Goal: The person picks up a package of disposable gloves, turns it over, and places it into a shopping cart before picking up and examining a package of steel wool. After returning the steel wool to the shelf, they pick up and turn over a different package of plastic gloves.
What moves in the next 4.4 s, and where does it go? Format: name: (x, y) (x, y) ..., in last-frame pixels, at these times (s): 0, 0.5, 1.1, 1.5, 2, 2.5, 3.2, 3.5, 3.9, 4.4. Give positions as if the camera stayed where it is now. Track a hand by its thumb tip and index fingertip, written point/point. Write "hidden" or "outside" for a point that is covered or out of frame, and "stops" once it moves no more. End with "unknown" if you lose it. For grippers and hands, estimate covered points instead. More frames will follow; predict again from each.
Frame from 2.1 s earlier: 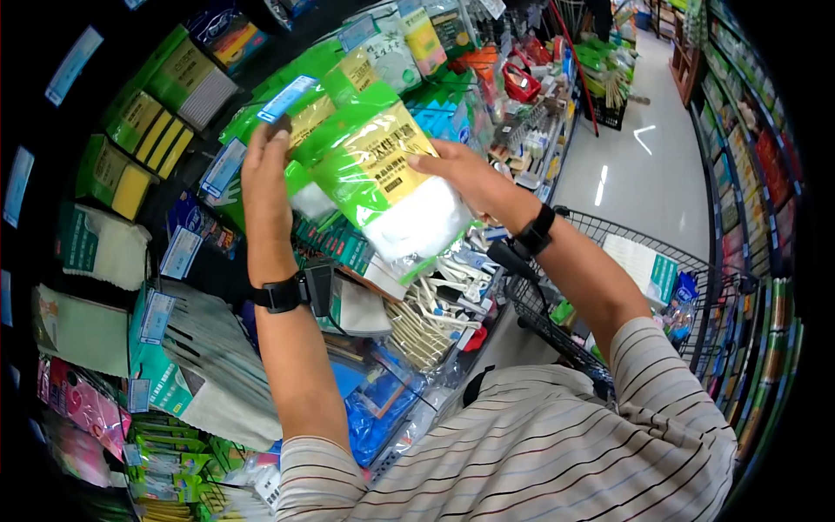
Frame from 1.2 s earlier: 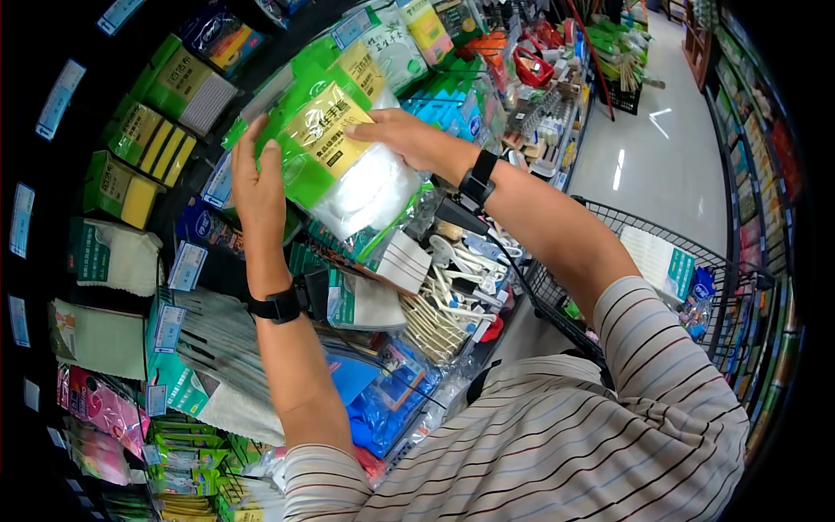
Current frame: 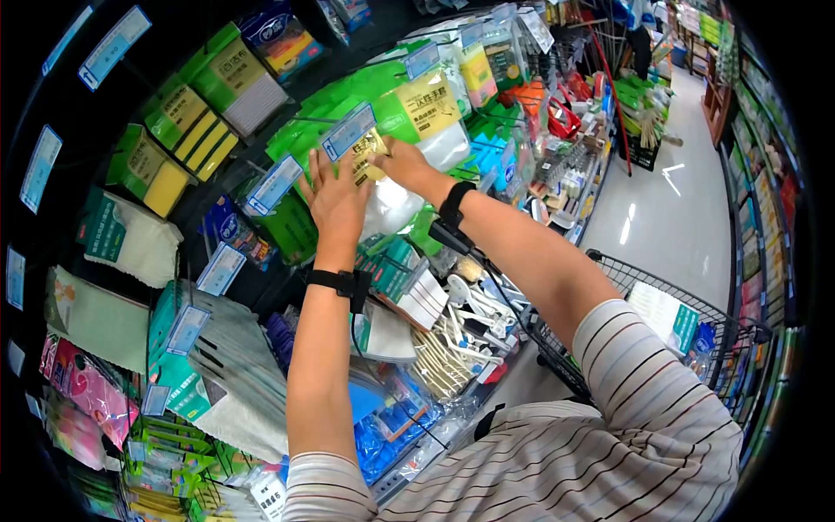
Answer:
blue-topped steel wool pack: (702, 350) (702, 350) (702, 350) (701, 348) (703, 348) (732, 336) (578, 321) (529, 325) (470, 331) (419, 340)
left hand: (368, 185)/(348, 148) (410, 235)/(394, 202) (538, 331)/(530, 310) (575, 345)/(565, 326) (580, 371)/(567, 354) (620, 350)/(613, 330) (584, 348)/(561, 312) (540, 348)/(508, 317) (480, 357)/(440, 332) (432, 364)/(409, 336)
right hand: (372, 158)/(377, 148) (452, 219)/(456, 206) (695, 332)/(692, 331) (710, 348)/(709, 351) (715, 342)/(713, 347) (753, 324)/(748, 327) (619, 291)/(608, 290) (561, 307)/(544, 288) (488, 330)/(477, 309) (440, 351)/(427, 321)

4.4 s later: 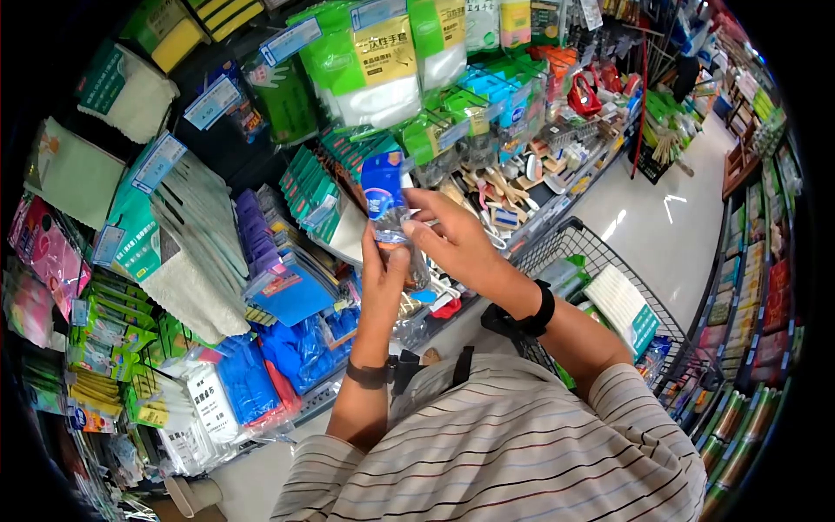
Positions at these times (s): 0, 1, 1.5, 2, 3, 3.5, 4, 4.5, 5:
blue-topped steel wool pack: (390, 219) (311, 217) (293, 174) (294, 157) (246, 142) (246, 140) (246, 132) (253, 116) (253, 116)
blue 4.50 price tag holder: (211, 102) (211, 102) (211, 102) (216, 101) (202, 87) (204, 89) (215, 102) stops
left hand: (398, 243)/(380, 215) (297, 218)/(321, 202) (312, 207)/(262, 176) (219, 138)/(216, 117) (211, 139)/(195, 107) (215, 144)/(195, 113) (243, 207)/(227, 177) (294, 244)/(287, 223) (470, 278)/(461, 287)
right hand: (410, 227)/(404, 196) (321, 212)/(321, 197) (285, 185)/(288, 162) (287, 157)/(290, 138) (240, 151)/(245, 139) (241, 142)/(251, 133) (230, 116)/(240, 116) (275, 156)/(285, 142) (623, 289)/(614, 289)

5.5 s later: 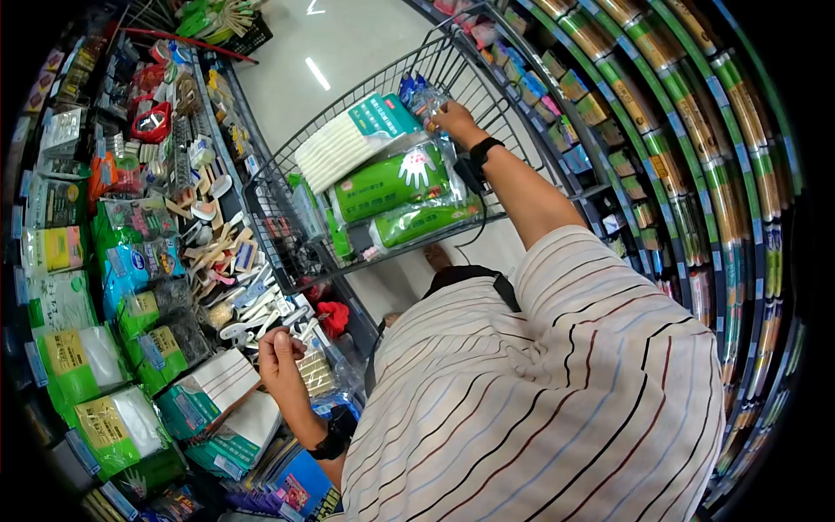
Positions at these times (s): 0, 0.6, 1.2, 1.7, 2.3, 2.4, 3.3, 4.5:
blue-topped steel wool pack: (427, 100) (423, 100) (430, 102) (328, 114) (160, 333) (169, 372) (197, 461) (189, 470)
left hand: (279, 333)/(288, 332) (311, 295)/(317, 296) (319, 288)/(325, 289) (271, 261)/(255, 246) (198, 365)/(176, 349) (187, 400)/(179, 366) (205, 480)/(188, 446) (212, 482)/(193, 480)
right hand: (429, 121)/(440, 114) (426, 123)/(438, 113) (435, 114)/(449, 105) (362, 130)/(359, 123) (212, 349)/(186, 327) (208, 392)/(178, 375) (190, 468)/(191, 468) (187, 475)/(181, 455)

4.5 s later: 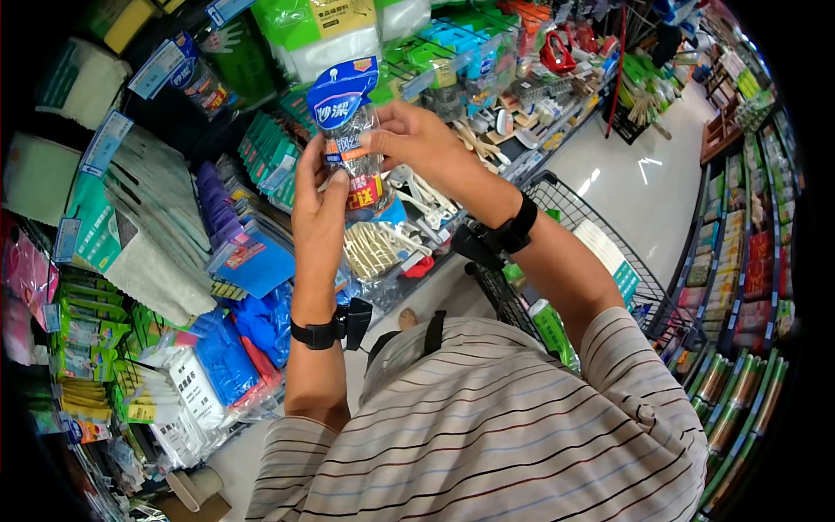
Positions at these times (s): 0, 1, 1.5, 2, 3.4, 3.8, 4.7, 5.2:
blue-topped steel wool pack: (351, 137) (287, 133) (284, 129) (281, 117) (200, 104) (196, 96) (202, 90) (202, 90)
blue 4.50 price tag holder: (157, 69) (157, 69) (157, 69) (157, 69) (140, 51) (141, 52) (159, 66) (159, 66)
left hand: (342, 173)/(322, 138) (272, 158)/(252, 138) (260, 149)/(256, 131) (213, 127)/(214, 116) (147, 99)/(142, 77) (150, 102)/(142, 79) (340, 182)/(349, 173) (557, 278)/(554, 276)
right hand: (361, 137)/(366, 126) (291, 142)/(290, 117) (285, 131)/(288, 114) (282, 108)/(285, 106) (210, 106)/(211, 95) (209, 99)/(212, 92) (336, 138)/(333, 139) (612, 275)/(605, 271)

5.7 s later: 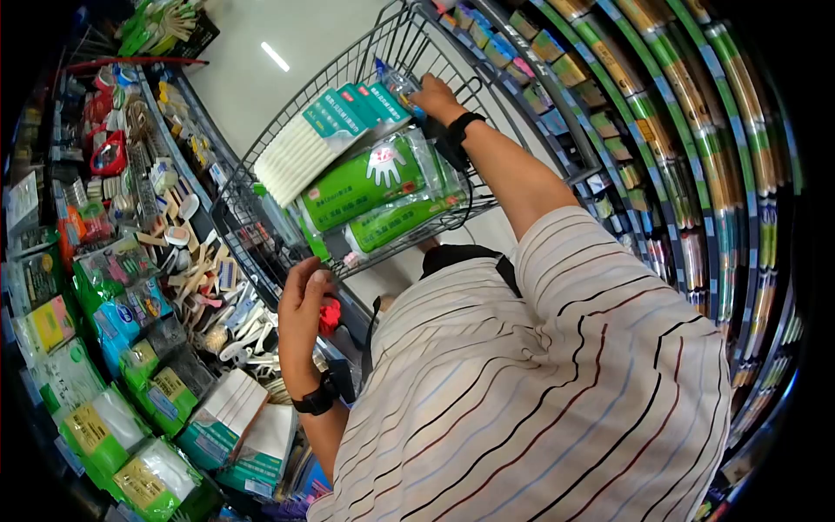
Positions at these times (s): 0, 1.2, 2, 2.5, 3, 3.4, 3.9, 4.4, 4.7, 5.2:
blue-topped steel wool pack: (398, 86) (408, 98) (184, 447) outside outside outside outside outside outside outside
left hand: (320, 273)/(321, 263) (318, 282)/(320, 271) (208, 388)/(194, 357) (231, 477)/(210, 454) (252, 499)/(236, 471) (257, 498)/(238, 475) (258, 501)/(240, 477) (259, 501)/(243, 481) (260, 503)/(242, 484) (257, 493)/(240, 506)
right hand: (408, 96)/(422, 86) (419, 97)/(430, 99) (247, 349)/(245, 338) (207, 453)/(205, 438) (222, 505)/(210, 483) (232, 506)/(208, 475) (227, 503)/(216, 487) (232, 509)/(218, 487) (230, 506)/(214, 485) (244, 519)/(221, 500)

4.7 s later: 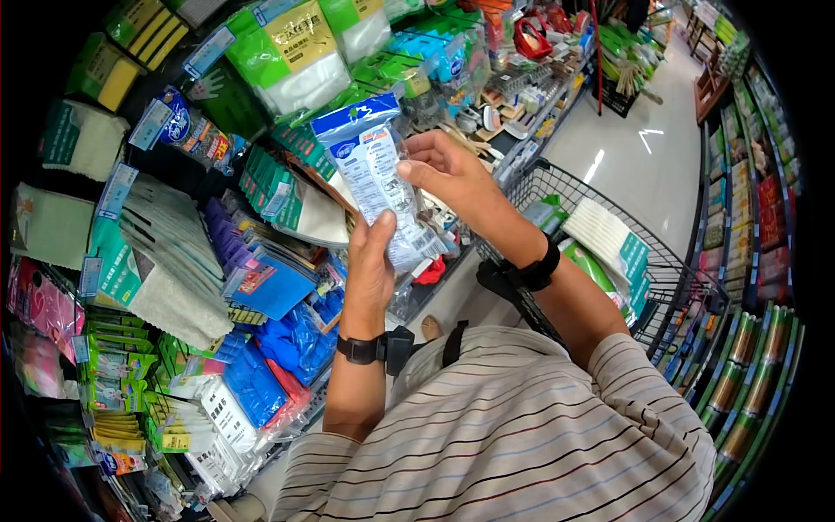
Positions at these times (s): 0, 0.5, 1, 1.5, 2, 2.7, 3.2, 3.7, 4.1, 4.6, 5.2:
blue-topped steel wool pack: (378, 181) (365, 163) (377, 176) (365, 173) (337, 174) (308, 121) (283, 107) (244, 95) (242, 95) (271, 112) (217, 140)
blue price tag holder: (209, 51) (209, 51) (209, 51) (209, 51) (209, 51) (209, 51) (201, 45) (198, 39) (201, 39) (201, 53) (201, 53)
left hand: (386, 212)/(391, 189) (391, 210)/(351, 178) (359, 209)/(337, 188) (369, 216)/(351, 195) (345, 215)/(330, 196) (207, 92)/(204, 88) (204, 82)/(204, 64) (199, 83)/(188, 61) (200, 86)/(187, 64) (216, 106)/(205, 86) (154, 149)/(153, 129)
right hand: (402, 167)/(404, 151) (379, 184)/(383, 153) (388, 160)/(373, 163) (377, 161)/(361, 164) (353, 173)/(347, 164) (311, 120)/(313, 111) (283, 109)/(286, 97) (241, 97)/(250, 89) (240, 100)/(246, 90) (270, 113)/(276, 101) (218, 149)/(221, 133)

